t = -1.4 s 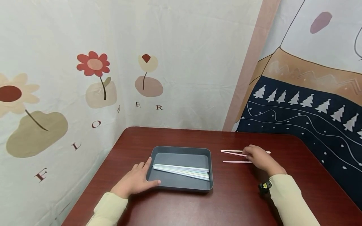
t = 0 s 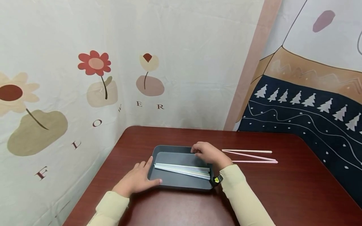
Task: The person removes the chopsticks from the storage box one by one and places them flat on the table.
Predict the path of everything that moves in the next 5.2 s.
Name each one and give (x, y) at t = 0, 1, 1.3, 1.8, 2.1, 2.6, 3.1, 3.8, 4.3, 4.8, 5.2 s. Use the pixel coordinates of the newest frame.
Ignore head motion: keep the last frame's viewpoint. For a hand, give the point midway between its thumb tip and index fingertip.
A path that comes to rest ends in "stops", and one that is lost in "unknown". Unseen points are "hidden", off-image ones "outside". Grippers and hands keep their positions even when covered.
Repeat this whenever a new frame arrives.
light green chopstick: (183, 166) (183, 166) (183, 166) (183, 164) (183, 164) (182, 164) (183, 160) (188, 152) (216, 154) (240, 158) (249, 165)
right hand: (188, 154) (180, 166) (180, 166) (178, 165) (177, 166) (177, 166) (176, 161) (183, 153) (211, 155) (234, 160) (244, 166)

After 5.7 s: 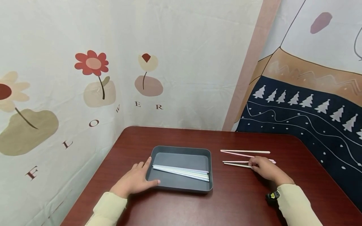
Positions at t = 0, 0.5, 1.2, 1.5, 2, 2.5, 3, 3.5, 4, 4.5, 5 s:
right hand: (246, 169) (245, 168) (245, 168) (246, 168) (245, 169) (245, 166) (240, 159) (222, 155) (204, 155) (193, 157) (182, 160)

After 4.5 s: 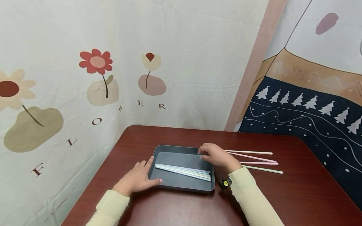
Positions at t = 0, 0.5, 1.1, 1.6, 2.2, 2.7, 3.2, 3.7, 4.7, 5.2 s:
light purple chopstick: (183, 168) (183, 168) (183, 168) (183, 167) (183, 165) (184, 165) (183, 162) (185, 159) (196, 157) (218, 159)
right hand: (195, 157) (185, 159) (180, 165) (178, 169) (179, 166) (178, 167) (178, 163) (179, 160) (191, 157) (214, 160)

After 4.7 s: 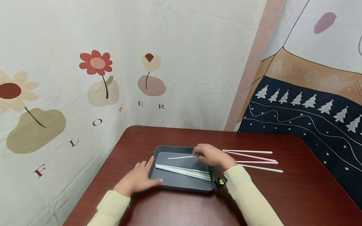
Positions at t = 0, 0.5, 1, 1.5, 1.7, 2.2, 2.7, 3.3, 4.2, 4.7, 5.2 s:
light purple chopstick: (196, 156) (218, 159) (240, 161) (253, 167) (257, 170) (259, 173) (257, 173) stops
right hand: (191, 157) (213, 160) (236, 161) (249, 168) (253, 171) (255, 174) (252, 174) (251, 174) (249, 172) (238, 166) (222, 162)

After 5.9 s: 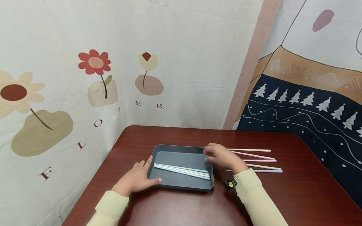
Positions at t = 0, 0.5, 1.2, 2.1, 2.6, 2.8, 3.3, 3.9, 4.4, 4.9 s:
light blue chopstick: (182, 168) (182, 168) (182, 168) (182, 168) (183, 164) (183, 163) (183, 164) (183, 162) (184, 162) (184, 156)
right hand: (200, 158) (189, 157) (184, 158) (180, 166) (180, 164) (179, 164) (176, 166) (177, 164) (178, 163) (178, 157)

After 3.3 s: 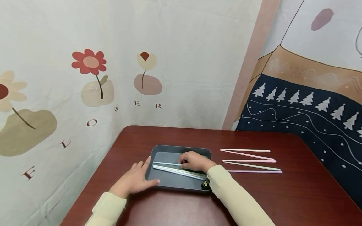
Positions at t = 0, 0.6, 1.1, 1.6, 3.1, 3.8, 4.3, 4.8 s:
light blue chopstick: (181, 165) (181, 164) (182, 163) (183, 157) (228, 162) (250, 172) (254, 176) (256, 177)
right hand: (175, 167) (175, 165) (176, 164) (177, 158) (224, 163) (245, 174) (250, 177) (251, 179)

